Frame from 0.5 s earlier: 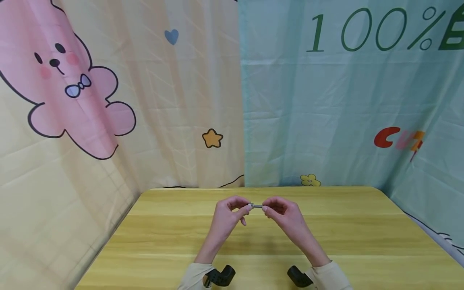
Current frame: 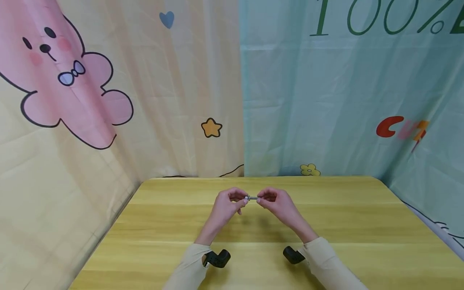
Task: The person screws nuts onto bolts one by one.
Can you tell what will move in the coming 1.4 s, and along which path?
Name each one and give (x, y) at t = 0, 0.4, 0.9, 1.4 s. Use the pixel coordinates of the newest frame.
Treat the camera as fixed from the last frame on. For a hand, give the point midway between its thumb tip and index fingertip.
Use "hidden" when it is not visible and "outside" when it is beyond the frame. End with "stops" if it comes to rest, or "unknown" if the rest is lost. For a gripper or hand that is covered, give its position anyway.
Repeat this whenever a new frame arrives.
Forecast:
silver bolt with nut: (252, 197) (251, 200) (251, 205) (251, 207)

